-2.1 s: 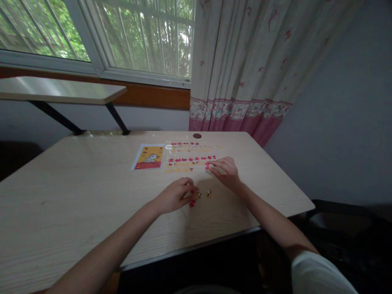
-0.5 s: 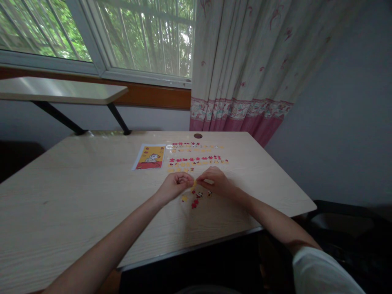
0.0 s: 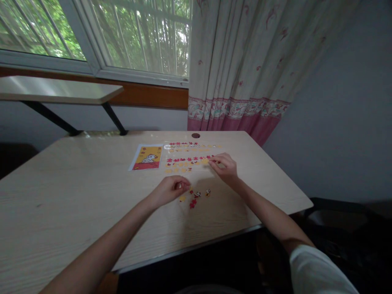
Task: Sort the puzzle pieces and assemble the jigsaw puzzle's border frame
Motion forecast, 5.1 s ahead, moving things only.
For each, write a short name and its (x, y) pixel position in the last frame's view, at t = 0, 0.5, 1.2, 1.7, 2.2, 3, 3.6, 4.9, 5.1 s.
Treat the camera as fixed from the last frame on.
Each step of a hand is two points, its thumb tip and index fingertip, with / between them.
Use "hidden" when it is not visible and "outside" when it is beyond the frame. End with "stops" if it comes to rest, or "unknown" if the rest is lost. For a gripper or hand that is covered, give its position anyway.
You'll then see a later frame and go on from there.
yellow puzzle piece: (206, 162) (197, 166) (196, 169) stops
yellow puzzle piece with red tip: (191, 192) (191, 192) (192, 191) (190, 179) (193, 177) (205, 166) (202, 168) stops
yellow puzzle piece: (182, 198) (182, 198) (182, 198) (182, 198) (182, 198) (182, 198) (182, 198) (190, 188) (192, 183)
left hand: (189, 188)/(190, 188) (187, 188)/(189, 188) (192, 192)/(195, 189) (192, 181)/(193, 178) (193, 178)/(190, 178) (188, 185)/(188, 184) (182, 200)/(184, 193) (187, 190)/(188, 191) (189, 184)/(189, 184)
right hand: (210, 162)/(209, 163) (200, 166)/(200, 167) (204, 170)/(202, 170) (201, 174)/(199, 175) (195, 179)/(195, 178) (206, 166)/(206, 161) (204, 170)/(203, 167) (194, 188)/(193, 187) (195, 185)/(194, 183)

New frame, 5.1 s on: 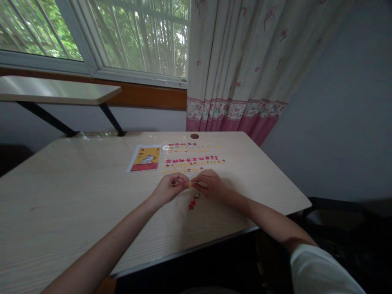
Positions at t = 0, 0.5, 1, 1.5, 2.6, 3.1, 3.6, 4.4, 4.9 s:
yellow puzzle piece: (190, 184) (192, 178) (208, 161) (213, 150) stops
black and white puzzle piece: (197, 195) (197, 195) (197, 195) (194, 192) (194, 188) (193, 190) (217, 158) (217, 152) (216, 151)
left hand: (188, 185)/(187, 185) (189, 182)/(189, 179) (191, 196)/(198, 195) (192, 193)/(194, 191) (192, 193)/(193, 192) (193, 187)/(192, 186) (187, 190)/(189, 193) stops
right hand: (193, 186)/(193, 184) (198, 178)/(197, 178) (212, 161)/(211, 161) (215, 150)/(215, 151) (197, 191)/(196, 190) (198, 190)/(197, 190) (221, 159)/(219, 159) (221, 151)/(220, 152) (211, 171)/(209, 171)

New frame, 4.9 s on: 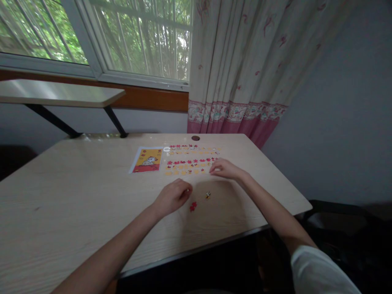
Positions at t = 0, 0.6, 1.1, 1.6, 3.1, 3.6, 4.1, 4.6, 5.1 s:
yellow, black and white puzzle piece: (208, 195) (205, 197) (202, 195) (195, 186) (223, 153) stops
red puzzle piece: (193, 207) (193, 207) (193, 207) (193, 207) (194, 201) (194, 199) (191, 191) (191, 186) (196, 180)
left hand: (187, 192)/(190, 194) (188, 192)/(189, 195) (190, 194)/(192, 195) (189, 189)/(191, 191) (192, 205)/(196, 203) (193, 203)/(195, 201) (193, 192)/(192, 189) (193, 186)/(188, 183) (193, 188)/(191, 183)
right hand: (212, 173)/(210, 173) (207, 195)/(205, 195) (204, 198)/(203, 196) (198, 186)/(198, 184) (227, 153)/(226, 153) (226, 155)/(226, 155) (205, 174)/(204, 174) (196, 187)/(196, 185) (202, 178)/(202, 178)

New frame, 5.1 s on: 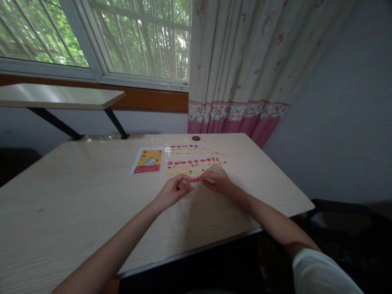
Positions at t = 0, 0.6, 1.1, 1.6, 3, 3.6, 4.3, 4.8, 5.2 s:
red puzzle piece: (196, 180) (213, 161) (205, 145) (202, 146) stops
left hand: (193, 188)/(191, 183) (191, 197)/(192, 199) (191, 197)/(192, 198) (191, 198)/(192, 199) (166, 176)/(164, 176) (165, 176)/(163, 177) (161, 172)/(165, 166) (166, 169)/(165, 167) (165, 168)/(164, 167)
right hand: (202, 178)/(202, 178) (215, 161)/(215, 161) (208, 144)/(208, 144) (205, 146)/(206, 146) (227, 162)/(226, 163) (230, 160)/(228, 160) (227, 162)/(224, 161) stops

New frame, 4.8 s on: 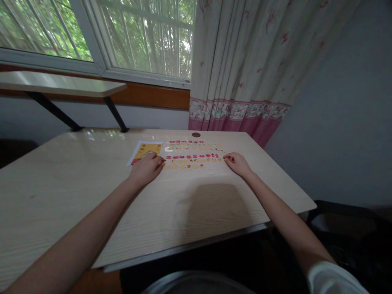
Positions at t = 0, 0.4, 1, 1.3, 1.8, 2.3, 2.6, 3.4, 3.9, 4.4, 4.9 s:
yellow puzzle piece with dark red patch: (166, 161) (165, 161) (168, 160) (190, 177) (194, 182) (195, 178) (193, 183) (213, 165) (207, 180) stops
left hand: (164, 163)/(163, 162) (163, 163)/(163, 162) (166, 161)/(165, 161) (187, 175)/(187, 173) (193, 178)/(191, 176) (193, 178)/(193, 181) (190, 183)/(190, 186) (185, 185)/(186, 187) (186, 190)/(187, 193) (187, 191)/(188, 194) (190, 192)/(192, 195)
right hand: (226, 160)/(224, 159) (226, 160)/(223, 159) (221, 162)/(218, 162) (203, 178)/(200, 175) (198, 181)/(197, 182) (199, 180)/(200, 180) (197, 185)/(196, 181) (214, 167)/(215, 163) (210, 175)/(208, 174) (210, 184)/(207, 183) (211, 184)/(207, 183)

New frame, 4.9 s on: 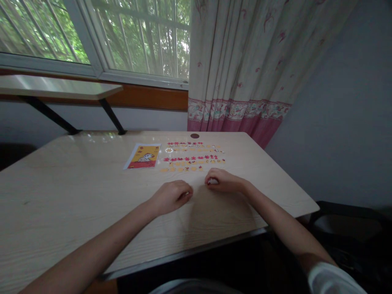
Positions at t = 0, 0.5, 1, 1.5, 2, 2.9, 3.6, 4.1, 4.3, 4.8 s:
yellow puzzle piece with dark red patch: (207, 182) (197, 183) (194, 184) (198, 187) (207, 179) stops
left hand: (189, 194)/(191, 198) (194, 187)/(195, 190) (192, 182)/(191, 187) (193, 185)/(192, 188) (184, 192)/(188, 192) (184, 194)/(188, 196) (184, 194)/(188, 196) (185, 194)/(188, 197) (185, 193)/(188, 196) (170, 179)/(168, 184)
right hand: (210, 186)/(207, 185) (198, 185)/(197, 179) (198, 185)/(196, 181) (204, 188)/(201, 185) (211, 180)/(211, 178) (209, 181)/(209, 178) (209, 180)/(209, 178) (209, 181)/(208, 178) (208, 181)/(208, 179) (222, 162)/(220, 162)

